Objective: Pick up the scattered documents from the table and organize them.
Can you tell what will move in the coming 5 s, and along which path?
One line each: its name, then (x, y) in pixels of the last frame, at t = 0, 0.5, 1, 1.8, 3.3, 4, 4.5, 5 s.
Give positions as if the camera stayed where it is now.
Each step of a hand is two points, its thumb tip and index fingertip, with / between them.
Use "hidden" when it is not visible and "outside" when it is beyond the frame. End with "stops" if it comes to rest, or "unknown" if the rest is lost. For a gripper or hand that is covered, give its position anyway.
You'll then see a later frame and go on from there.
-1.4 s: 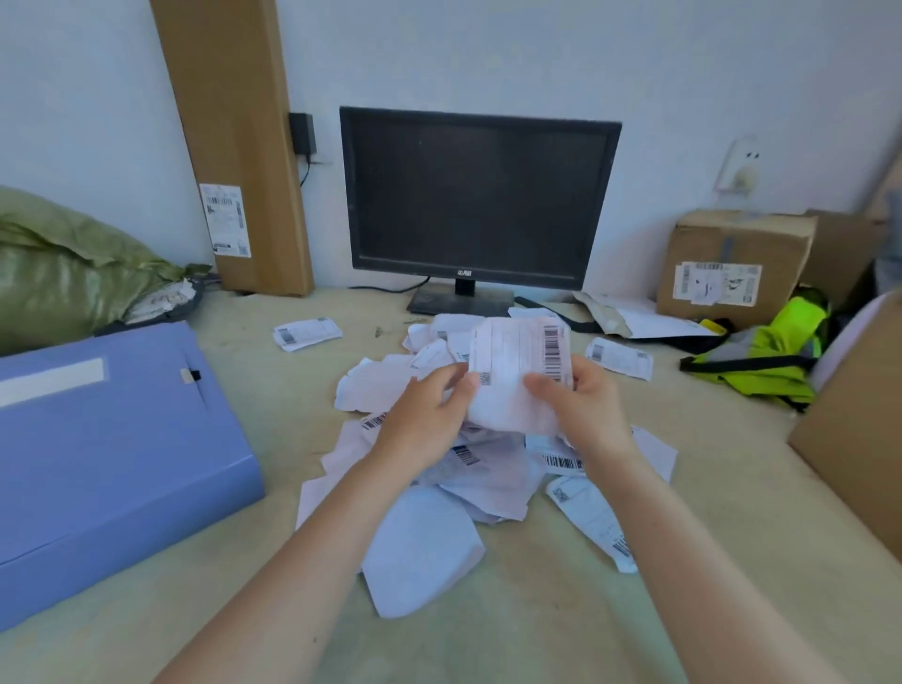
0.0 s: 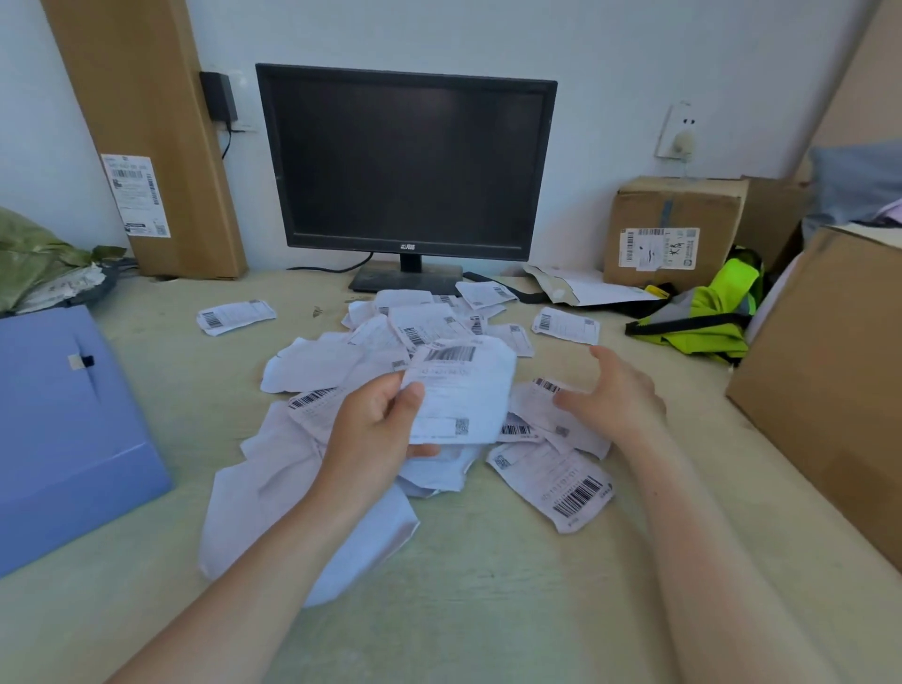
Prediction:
stack of white shipping labels: (457, 391) (430, 379) (406, 373) (384, 350) (393, 360) (398, 372) (365, 371) (367, 367)
white barcode shipping label: (557, 416) (564, 364) (481, 375) (382, 351) (395, 360) hidden hidden hidden
white barcode shipping label: hidden hidden hidden (499, 402) (457, 300) (397, 365) (362, 367) (361, 368)
white barcode shipping label: (359, 543) (359, 543) (359, 543) (359, 543) (359, 543) (359, 543) (359, 543) (365, 467)
left hand: (415, 384)/(441, 386) (390, 379)/(418, 370) (391, 373)/(412, 369) (351, 347)/(359, 346) (363, 366)/(372, 351) (382, 378)/(389, 360) (341, 383)/(347, 361) (345, 382)/(355, 367)
right hand: (556, 396)/(593, 353) (612, 354)/(608, 322) (508, 362)/(511, 343) (494, 378)/(493, 363) (495, 352)/(501, 352) (459, 403)/(450, 392) (409, 561)/(363, 533) (404, 453)/(406, 442)

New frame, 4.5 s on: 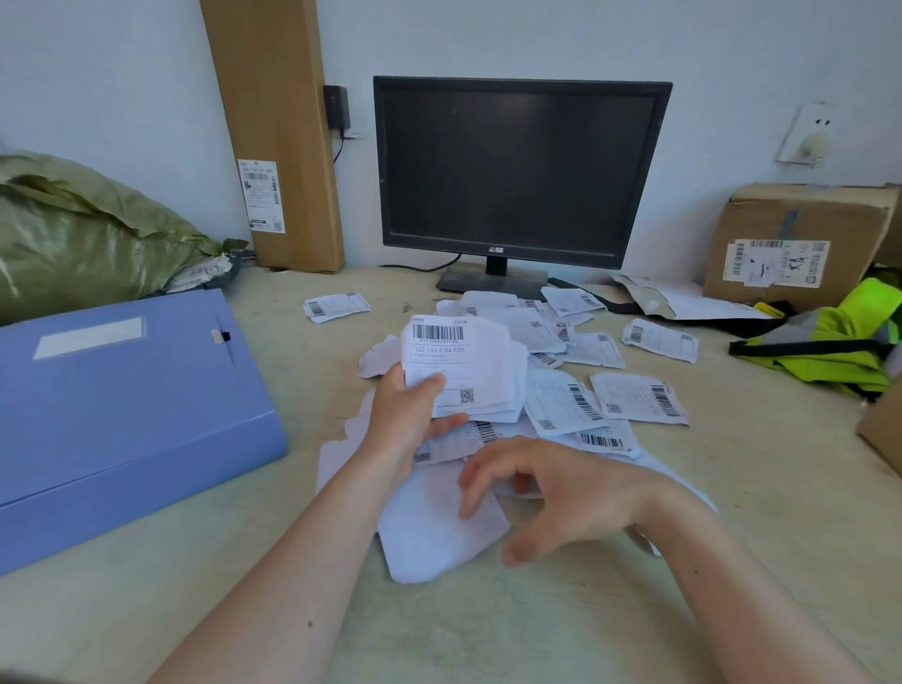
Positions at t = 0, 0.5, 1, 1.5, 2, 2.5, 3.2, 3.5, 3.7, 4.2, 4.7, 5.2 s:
stack of white shipping labels: (461, 367) (463, 363) (462, 343) (488, 353) (516, 375) (440, 341) (446, 347) (448, 346) (443, 339) (423, 333) (428, 338) (403, 325)
white barcode shipping label: (458, 362) (457, 363) (455, 339) (484, 344) hidden hidden hidden hidden hidden hidden hidden hidden
white barcode shipping label: (434, 525) (461, 458) (520, 399) (532, 410) (513, 376) (433, 341) (441, 347) (444, 346) (437, 339) (421, 333) (426, 339) (403, 325)
white barcode shipping label: hidden hidden hidden hidden hidden (462, 434) (538, 420) (553, 409) (522, 456) (504, 503) stops
left hand: (438, 376)/(444, 355) (441, 376)/(452, 362) (452, 368)/(465, 347) (494, 383)/(498, 361) (495, 379)/(501, 360) (418, 355)/(423, 332) (425, 363)/(433, 336) (424, 358)/(431, 336) (416, 353)/(422, 332) (399, 350)/(404, 333) (404, 357)/(410, 339) (382, 348)/(383, 329)
right hand: (502, 554)/(461, 520) (507, 449)/(510, 438) (579, 371)/(569, 360) (560, 366)/(568, 329) (578, 360)/(576, 330) (491, 453)/(474, 419) (589, 369)/(564, 385) (580, 390)/(570, 372) (533, 411)/(525, 392) (533, 416)/(526, 392) (513, 424)/(506, 398) (526, 403)/(519, 388)

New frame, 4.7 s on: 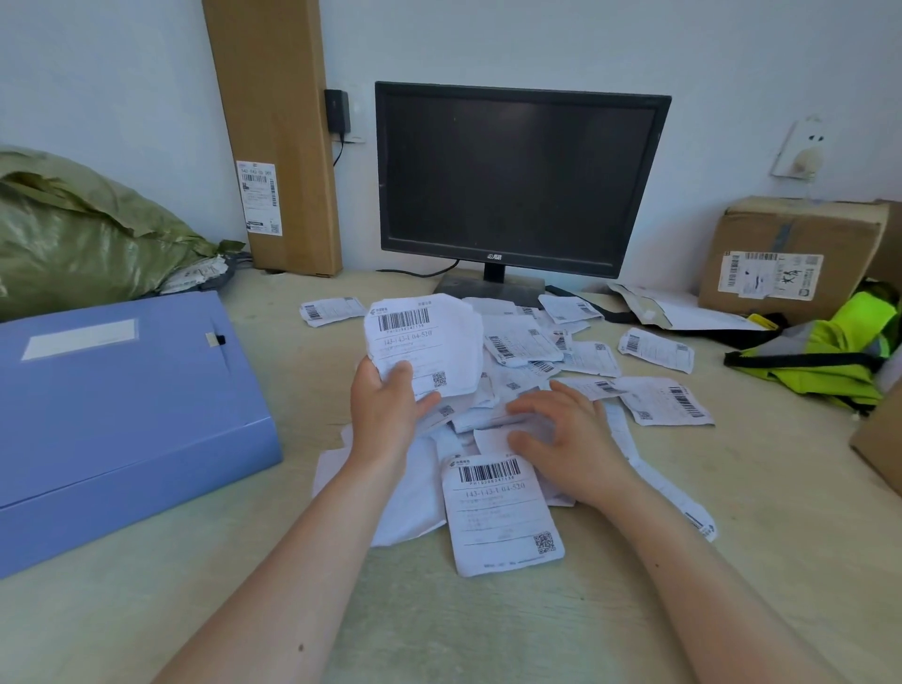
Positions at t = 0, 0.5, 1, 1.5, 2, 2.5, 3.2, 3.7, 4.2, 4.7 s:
stack of white shipping labels: (426, 346) (401, 332) (501, 368) (378, 324) (361, 316) (437, 341) (364, 313) (365, 310) (388, 324) (412, 335)
white barcode shipping label: (423, 346) (401, 332) (498, 368) (375, 324) (361, 316) hidden hidden hidden hidden hidden
white barcode shipping label: hidden hidden hidden (431, 399) (483, 350) (456, 340) (364, 313) (362, 310) (386, 324) hidden
white barcode shipping label: hidden hidden hidden hidden (483, 407) (483, 407) (482, 400) (493, 410) (500, 289) (429, 346)
left hand: (401, 364)/(407, 346) (379, 354)/(380, 336) (462, 374)/(469, 352) (350, 348)/(343, 327) (346, 342)/(332, 319) (420, 335)/(428, 332) (357, 342)/(344, 315) (354, 344)/(339, 316) (384, 347)/(377, 321) (410, 367)/(414, 331)
right hand: (510, 433)/(503, 407) (523, 412)/(517, 397) (568, 369)/(575, 338) (450, 373)/(476, 340) (521, 317)/(496, 300) (497, 336)/(481, 315) (473, 382)/(490, 399) (473, 395)/(490, 391) (511, 280)/(516, 296) (468, 337)/(453, 333)

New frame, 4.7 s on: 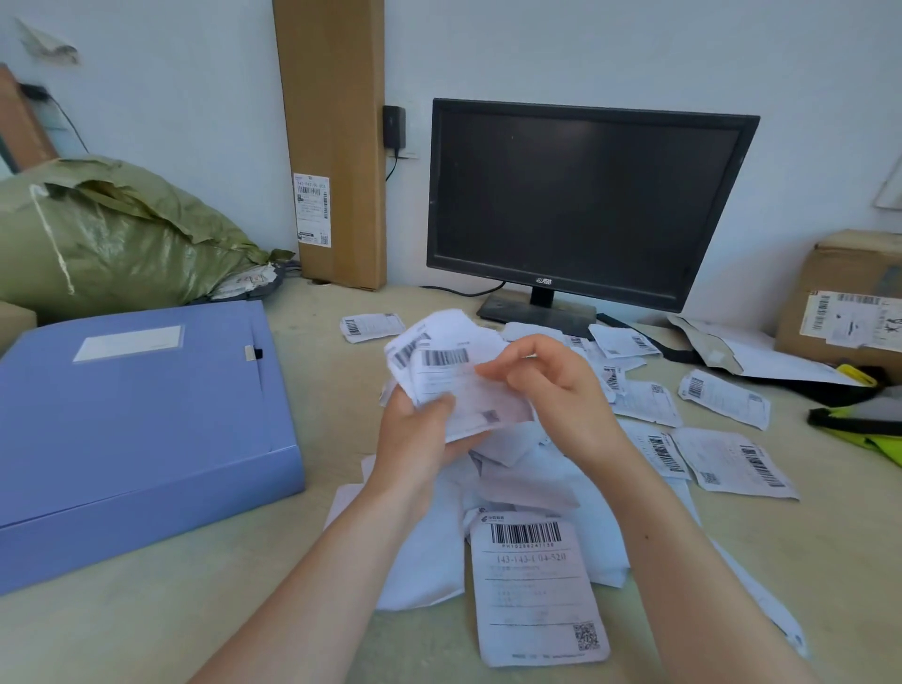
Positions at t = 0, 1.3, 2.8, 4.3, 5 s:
stack of white shipping labels: (451, 367) (477, 375) (454, 370) (476, 385) (549, 447)
white barcode shipping label: hidden (546, 399) (454, 374) hidden hidden
white barcode shipping label: hidden hidden (542, 394) (491, 382) (541, 434)
left hand: (447, 400)/(454, 362) (475, 411)/(483, 380) (441, 394)/(437, 361) (473, 372)/(508, 370) (544, 450)/(551, 431)
right hand: (512, 375)/(496, 371) (576, 339)/(548, 341) (572, 370)/(557, 350) (483, 346)/(473, 378) (543, 363)/(515, 341)

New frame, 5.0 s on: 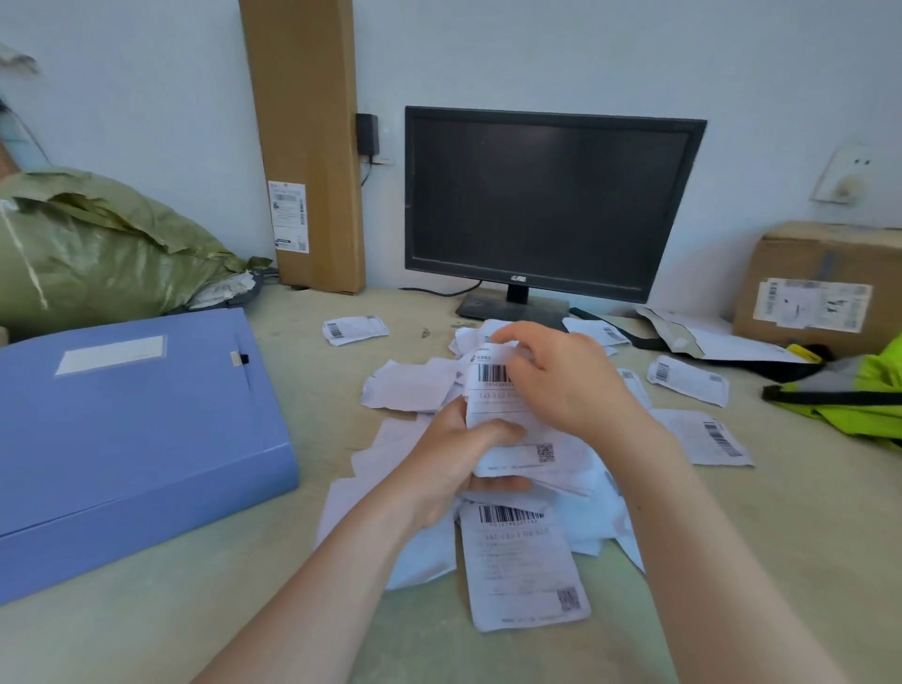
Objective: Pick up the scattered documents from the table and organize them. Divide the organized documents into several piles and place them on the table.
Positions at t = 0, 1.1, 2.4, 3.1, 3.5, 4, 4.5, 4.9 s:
stack of white shipping labels: (524, 420) outside (899, 637) stops
bundle of white shipping labels: hidden hidden (474, 397) (457, 370) (479, 381) (480, 384) (526, 429) (461, 386)
white barcode shipping label: hidden hidden (495, 471) (530, 406) (532, 405) (571, 405) (538, 436) (464, 388)
left hand: (521, 430)/(527, 412) (592, 479)/(604, 454) (461, 397)/(460, 383) (443, 392)/(446, 369) (489, 409)/(490, 380) (469, 409)/(475, 370) (521, 422)/(520, 392) (437, 391)/(446, 371)
right hand: (517, 351)/(491, 332) (766, 498)/(750, 478) (516, 461)/(516, 440) (567, 400)/(556, 403) (565, 396)/(564, 399) (578, 405)/(570, 402) (559, 405)/(548, 376) (497, 532)/(493, 481)

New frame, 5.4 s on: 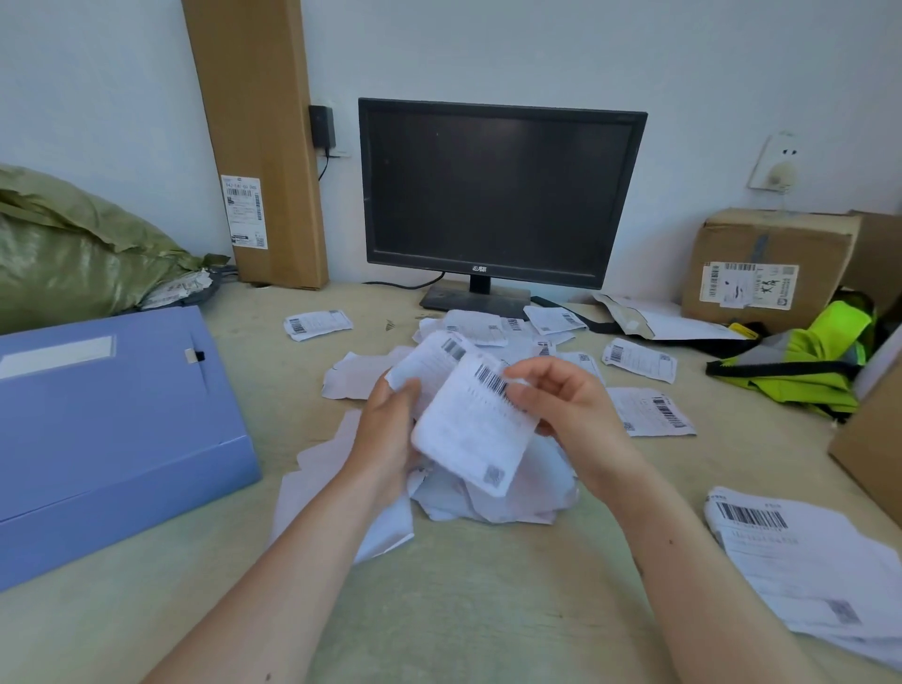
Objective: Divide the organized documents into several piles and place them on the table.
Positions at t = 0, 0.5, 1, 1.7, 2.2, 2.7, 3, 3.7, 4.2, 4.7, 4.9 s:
white barcode shipping label: (476, 423) (460, 393) (434, 387) (431, 388) (431, 379) hidden hidden hidden hidden hidden hidden
bundle of white shipping labels: (430, 364) (454, 387) (431, 386) (428, 386) (430, 378) (448, 377) (429, 380) (428, 380) (427, 377) (443, 374) (451, 370)
white barcode shipping label: (536, 482) (536, 482) (497, 478) (524, 440) (510, 371) (465, 403) (434, 382) (434, 382) (432, 376) hidden hidden
white barcode shipping label: hidden hidden hidden (509, 488) (509, 488) (509, 488) (506, 479) (529, 495) (492, 388) (464, 384) (470, 376)
left hand: (415, 388)/(428, 370) (439, 400)/(446, 363) (411, 394)/(415, 363) (412, 395)/(412, 360) (420, 386)/(427, 355) (457, 379)/(476, 371) (410, 384)/(418, 360) (409, 386)/(416, 359) (421, 385)/(431, 361) (447, 384)/(456, 362) (449, 388)/(453, 358)
right hand: (506, 393)/(504, 380) (517, 394)/(519, 366) (503, 474)/(475, 438) (527, 419)/(528, 417) (535, 394)/(523, 383) (487, 425)/(455, 393) (533, 457)/(477, 422) (534, 436)/(499, 429) (544, 380)/(527, 376) (509, 406)/(482, 407) (518, 395)/(508, 351)

